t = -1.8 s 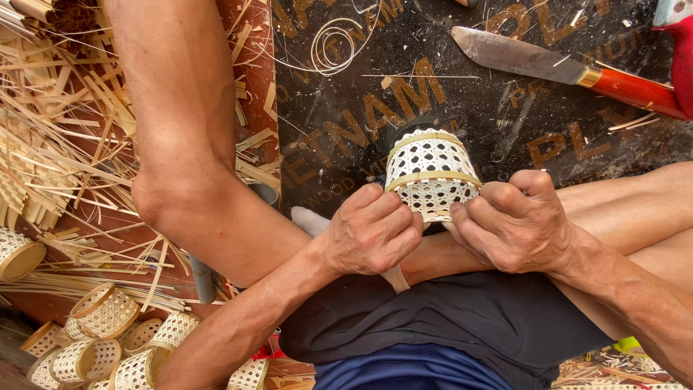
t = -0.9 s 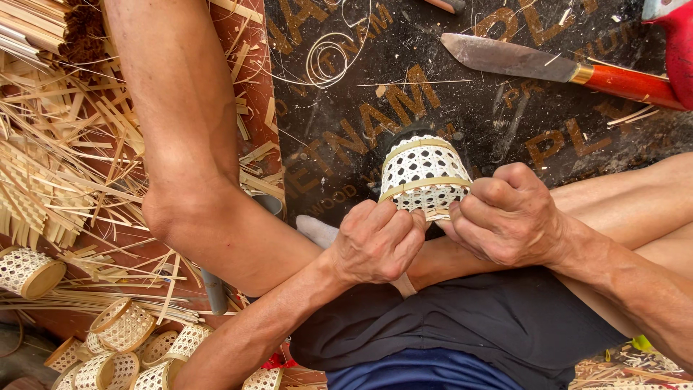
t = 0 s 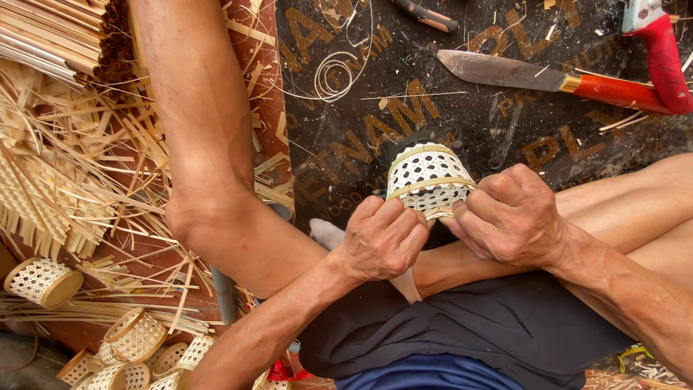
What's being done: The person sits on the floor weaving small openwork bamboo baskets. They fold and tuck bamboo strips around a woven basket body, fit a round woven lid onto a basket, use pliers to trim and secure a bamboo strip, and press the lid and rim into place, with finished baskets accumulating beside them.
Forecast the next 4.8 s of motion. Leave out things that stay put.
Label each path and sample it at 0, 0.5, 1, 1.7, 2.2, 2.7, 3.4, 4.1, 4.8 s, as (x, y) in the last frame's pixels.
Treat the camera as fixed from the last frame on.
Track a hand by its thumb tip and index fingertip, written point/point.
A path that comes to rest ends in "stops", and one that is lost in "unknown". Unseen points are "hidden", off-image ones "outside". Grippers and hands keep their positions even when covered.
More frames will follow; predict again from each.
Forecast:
small openwork bamboo basket: (429, 182) (428, 184) (428, 182) (436, 183) (429, 183) (425, 190) (433, 184) (440, 184) (428, 149)
left hand: (417, 232)/(417, 224) (417, 236)/(418, 227) (391, 215)/(399, 198) (392, 216)/(385, 212) (413, 232)/(406, 226) (406, 179)/(392, 154) (412, 168)/(417, 154) (429, 156)/(423, 144) (415, 106)/(415, 96)
right hand: (447, 214)/(464, 211) (456, 218)/(463, 212) (459, 229)/(442, 209) (461, 236)/(448, 221) (482, 234)/(459, 219) (444, 165)/(451, 166) (440, 151)/(460, 162) (461, 160)/(463, 151) (424, 110)/(426, 95)

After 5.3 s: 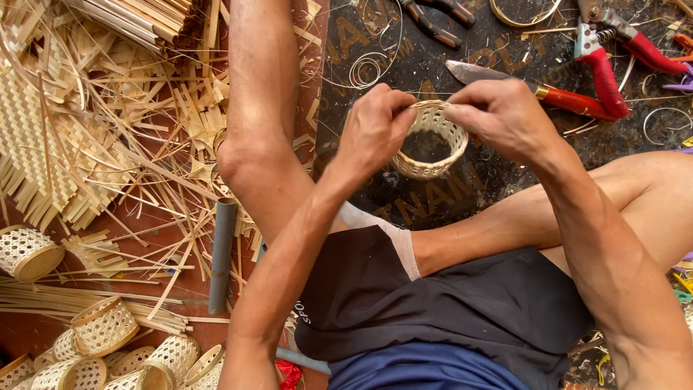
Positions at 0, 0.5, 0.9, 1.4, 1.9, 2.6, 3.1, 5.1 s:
small openwork bamboo basket: (429, 140) (427, 149) (428, 145) (425, 140) (423, 156) (429, 169) (432, 169) (425, 154)
left hand: (418, 104)/(417, 97) (405, 161)/(397, 151) (409, 178)/(395, 174) (407, 173)/(395, 172) (400, 167)/(390, 148) (416, 151)/(409, 146) (408, 179)/(400, 171) (371, 151)/(382, 147)
right hand: (446, 108)/(444, 104) (450, 157)/(460, 146) (444, 179)/(468, 154) (434, 173)/(461, 140) (446, 166)/(451, 146) (450, 159)/(456, 149) (457, 178)/(467, 167) outside

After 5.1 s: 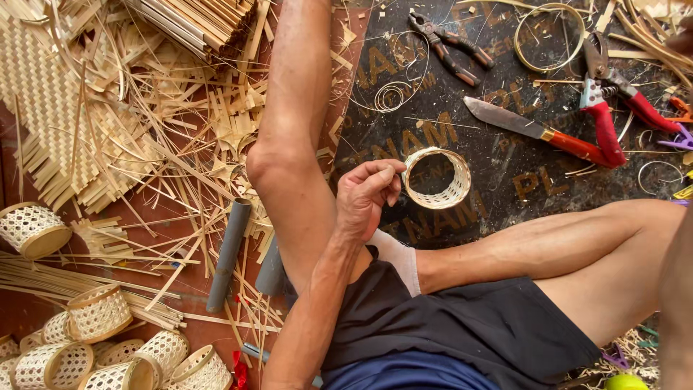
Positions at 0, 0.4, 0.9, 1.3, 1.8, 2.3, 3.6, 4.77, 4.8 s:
round woven bamboo lid: hidden (450, 187) (439, 181) (438, 179) (440, 176) (438, 178) (436, 175) stops
left hand: (386, 169)/(397, 167) (403, 175)/(398, 155) (402, 169)/(407, 154) (403, 170)/(409, 156) (412, 197)/(408, 157) (414, 198)/(402, 154) (420, 196)/(399, 164) (405, 163)/(403, 144) (405, 162)/(403, 143)
right hand: (660, 11)/(667, 13) (476, 189)/(477, 179) (463, 186)/(464, 177) (464, 188)/(467, 179) (464, 178)/(468, 173) (448, 190)/(461, 168) (435, 186)/(457, 163) (457, 160)/(458, 147) (457, 159)/(458, 146)

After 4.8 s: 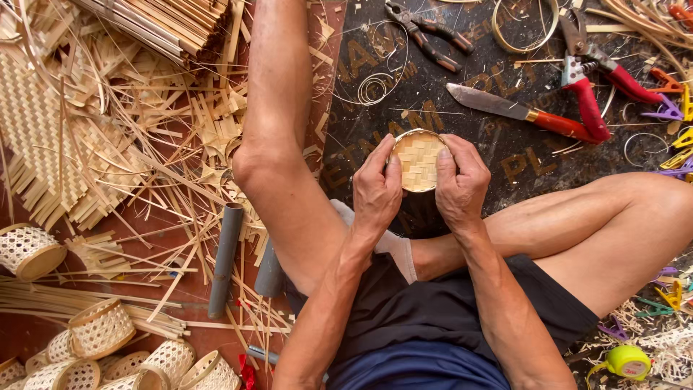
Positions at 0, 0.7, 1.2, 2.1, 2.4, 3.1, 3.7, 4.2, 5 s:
small openwork bamboo basket: (419, 160) (425, 166) (427, 169) (425, 179) (422, 175) (418, 157) stops
round woven bamboo lid: (419, 163) (426, 168) (428, 171) (425, 182) (422, 180) (418, 159) stops
thin curved bamboo strip: hidden hidden hidden hidden hidden (656, 24) (431, 181) (417, 191) (424, 216)
dark-handled pliers: (424, 32) (424, 32) (424, 32) (424, 32) (424, 32) (424, 32) (424, 32) (430, 36) (459, 230)
left hand: (393, 154)/(391, 135) (397, 161)/(398, 145) (404, 184)/(395, 147) (402, 180)/(396, 157) (394, 176)/(391, 155) (357, 175)/(351, 159) (409, 162)/(422, 144) (412, 199)/(422, 190) (425, 222)/(429, 216)
right hand: (445, 147)/(445, 134) (457, 174)/(459, 160) (464, 169)/(462, 155) (445, 166)/(450, 160) (441, 163)/(444, 154) outside/(660, 13) (449, 207)/(453, 198) (433, 75)/(445, 46) (477, 256)/(490, 245)

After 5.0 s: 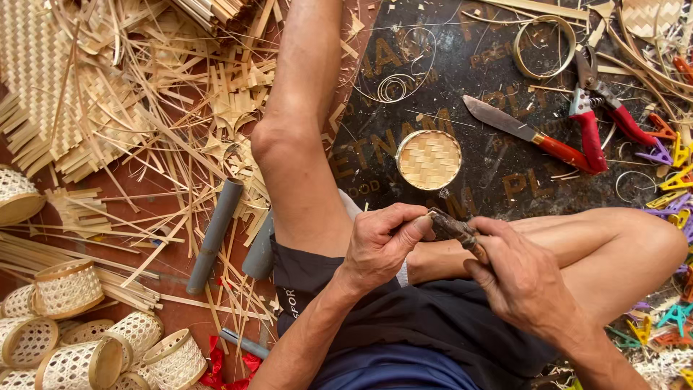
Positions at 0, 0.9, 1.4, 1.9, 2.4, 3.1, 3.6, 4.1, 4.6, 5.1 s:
thin curved bamboo strip: (427, 216) (376, 231) (397, 245) (427, 219) (404, 245) (383, 243) (381, 242) (381, 246) (383, 227) (354, 204)
dark-handled pliers: (459, 233) (449, 269) (460, 265) (499, 247) (484, 257) (451, 288) (453, 281) (447, 287) (491, 102) (471, 51)
left hand: (427, 222)/(430, 217) (416, 253)/(419, 247) (419, 255)/(420, 251) (313, 180)/(333, 172) (413, 241)/(424, 233) (431, 277)/(426, 276) (427, 268)/(426, 266) (428, 282)/(419, 279) (377, 239)/(385, 233) (383, 227)/(388, 221)
right hand: (470, 263)/(485, 253) (446, 293)/(464, 291) (464, 290)/(468, 297) (486, 267)/(474, 256) (482, 288)/(492, 275) (452, 315)/(472, 318) (453, 304)/(469, 302) (448, 309)/(456, 303) (484, 118)/(498, 111) (538, 103)/(605, 58)

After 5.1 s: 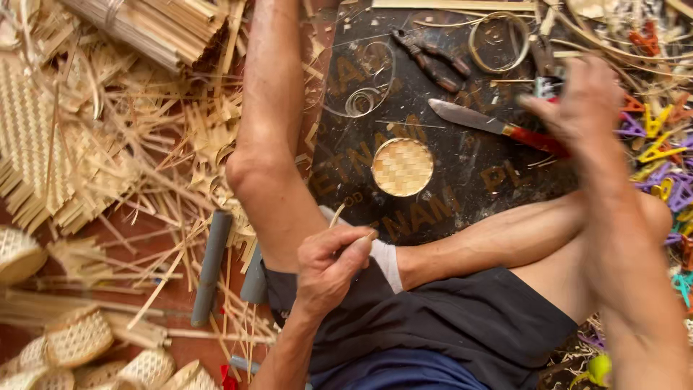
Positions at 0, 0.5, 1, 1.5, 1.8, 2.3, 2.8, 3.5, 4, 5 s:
small openwork bamboo basket: (403, 167) (403, 167) (403, 167) (403, 167) (403, 167) (403, 167) (403, 167) (403, 167) (403, 167) (377, 170)
round woven bamboo lid: (403, 167) (403, 167) (403, 167) (403, 167) (403, 167) (403, 167) (403, 167) (403, 167) (403, 167) (377, 175)
thin curved bamboo strip: (336, 220) (330, 223) (327, 225) (328, 224) (321, 221) (346, 210) (356, 233) (421, 256) (427, 194) (405, 168)
red-handled pruning shears: (549, 82) (603, 134) (445, 286) (447, 290) (460, 292) (558, 74) stops
left hand: (366, 239)/(371, 232) (388, 242)/(385, 240) (392, 252)/(379, 253) (390, 259)/(377, 260) (376, 254)/(367, 259) (258, 227)/(276, 217) (237, 216)/(259, 217) (328, 317)/(336, 309) (357, 241)/(374, 222) (364, 227)/(374, 206)
right hand: (504, 95)/(559, 44) (558, 166)/(588, 134) (450, 293)/(441, 244) (449, 302)/(441, 257) (460, 290)/(452, 268) (527, 80)/(578, 44) (459, 183)/(450, 169) (549, 289)/(514, 283) (439, 252)/(435, 242) (420, 229)/(416, 219)

